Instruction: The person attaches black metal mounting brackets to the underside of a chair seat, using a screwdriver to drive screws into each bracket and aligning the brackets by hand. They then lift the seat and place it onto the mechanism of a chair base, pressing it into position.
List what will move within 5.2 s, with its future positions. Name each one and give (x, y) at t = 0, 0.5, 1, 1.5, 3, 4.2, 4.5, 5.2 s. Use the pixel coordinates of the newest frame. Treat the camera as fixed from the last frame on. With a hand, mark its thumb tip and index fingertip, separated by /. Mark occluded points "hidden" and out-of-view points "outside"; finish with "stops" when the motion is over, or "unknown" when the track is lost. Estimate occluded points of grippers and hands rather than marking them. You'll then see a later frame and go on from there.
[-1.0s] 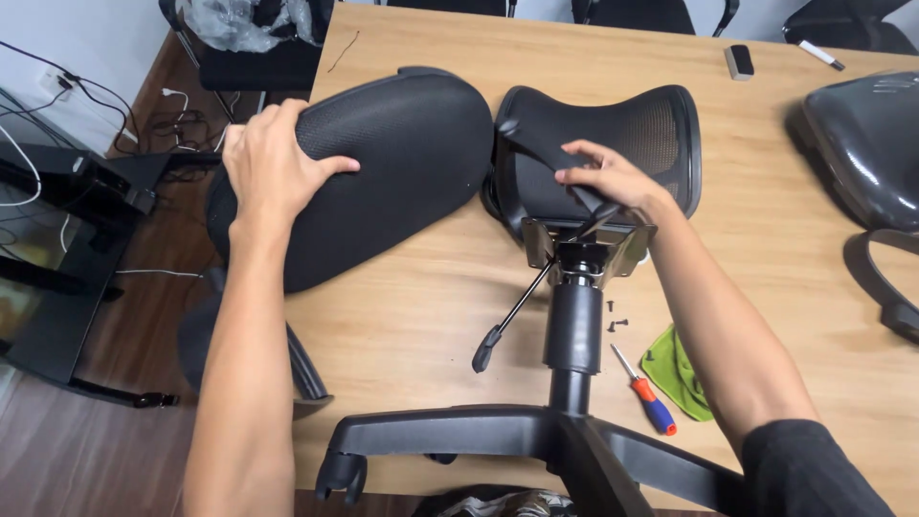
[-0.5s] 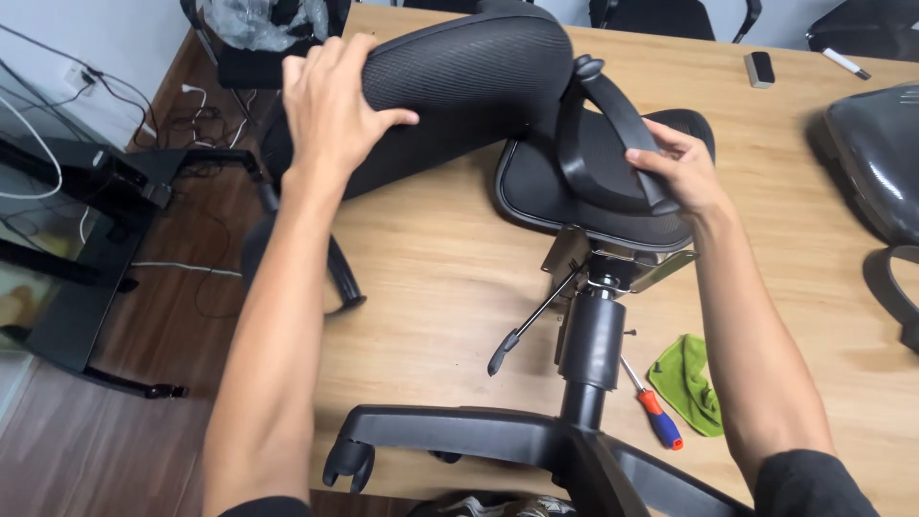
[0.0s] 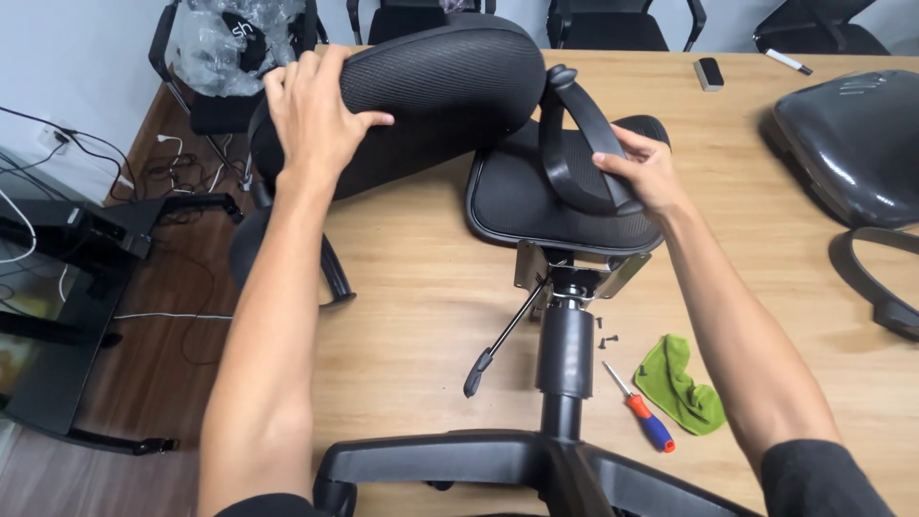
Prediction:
black chair seat with armrests: (416, 108) (350, 158) (317, 164) (317, 165) (331, 161) (331, 161) (313, 159) (319, 142)
wheeled chair base with mesh backrest: (567, 333) (567, 333) (567, 333) (567, 333) (559, 345) (509, 357) stops
left hand: (393, 116)/(357, 52) (324, 134)/(261, 97) (268, 125)/(198, 112) (307, 105)/(239, 87) (555, 262)/(527, 260) (370, 216)/(366, 204) (312, 205)/(263, 179) (352, 218)/(292, 193)
right hand: (598, 160)/(602, 125) (529, 101)/(521, 61) (619, 172)/(597, 180) (615, 237)/(610, 259) (614, 251)/(608, 269) (592, 240)/(583, 253) (430, 218)/(427, 211) (288, 178)/(350, 135)

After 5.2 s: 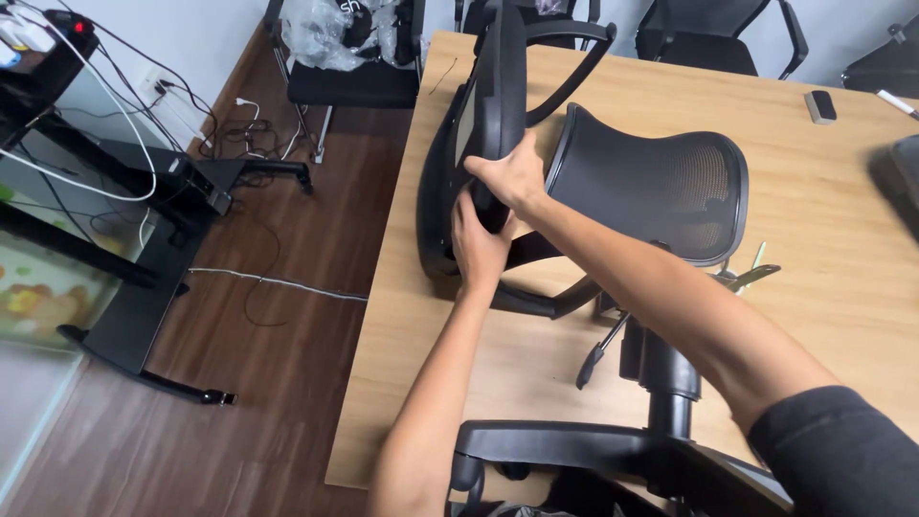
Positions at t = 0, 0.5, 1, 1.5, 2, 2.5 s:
black chair seat with armrests: (481, 136) (464, 120) (499, 23) (639, 45) (687, 144) (686, 194)
left hand: (517, 211)/(468, 180) (495, 196)/(464, 163) (599, 91)/(550, 27) (802, 175)/(726, 71) (787, 229)/(780, 155) (694, 146)/(721, 67)
right hand: (472, 165)/(525, 133) (475, 133)/(499, 116) outside (791, 65)/(805, 6) (838, 156)/(842, 122) (832, 227)/(832, 191)

